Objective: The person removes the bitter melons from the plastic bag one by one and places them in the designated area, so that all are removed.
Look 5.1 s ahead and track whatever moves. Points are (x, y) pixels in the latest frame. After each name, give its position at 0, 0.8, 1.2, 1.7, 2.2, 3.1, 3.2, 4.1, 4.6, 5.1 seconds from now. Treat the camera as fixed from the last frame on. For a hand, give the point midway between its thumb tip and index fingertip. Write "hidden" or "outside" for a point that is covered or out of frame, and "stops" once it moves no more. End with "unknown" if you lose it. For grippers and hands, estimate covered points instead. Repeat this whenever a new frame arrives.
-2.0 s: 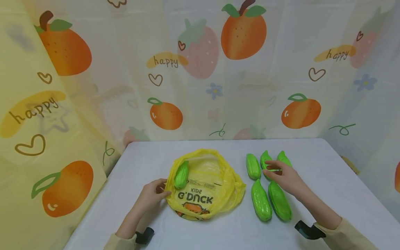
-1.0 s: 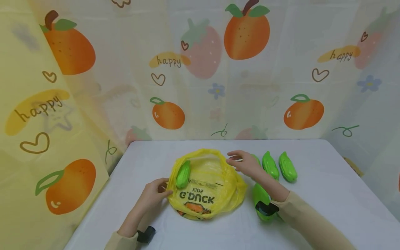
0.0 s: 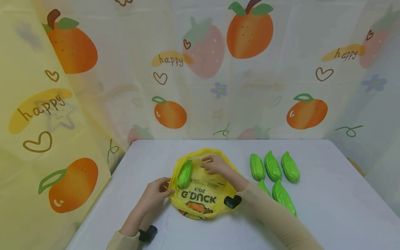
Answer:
green bitter melon: (185, 174) (185, 174) (184, 174) (184, 175) (184, 175) (191, 176) (191, 176) (195, 176) (201, 173) (206, 173)
right hand: (197, 162) (186, 166) (183, 168) (181, 172) (183, 172) (186, 175) (187, 175) (190, 172) (196, 168) (201, 168)

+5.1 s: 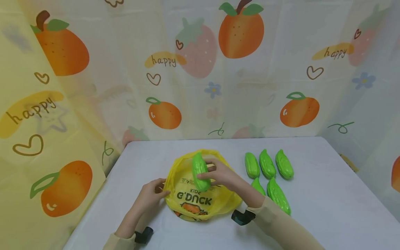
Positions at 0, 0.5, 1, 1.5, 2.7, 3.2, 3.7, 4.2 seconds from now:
green bitter melon: (201, 172) (208, 172) (218, 171) (232, 172) (257, 173) (273, 177) (288, 184) (297, 193)
right hand: (195, 168) (204, 167) (215, 167) (228, 167) (255, 169) (271, 174) (284, 179) (292, 187)

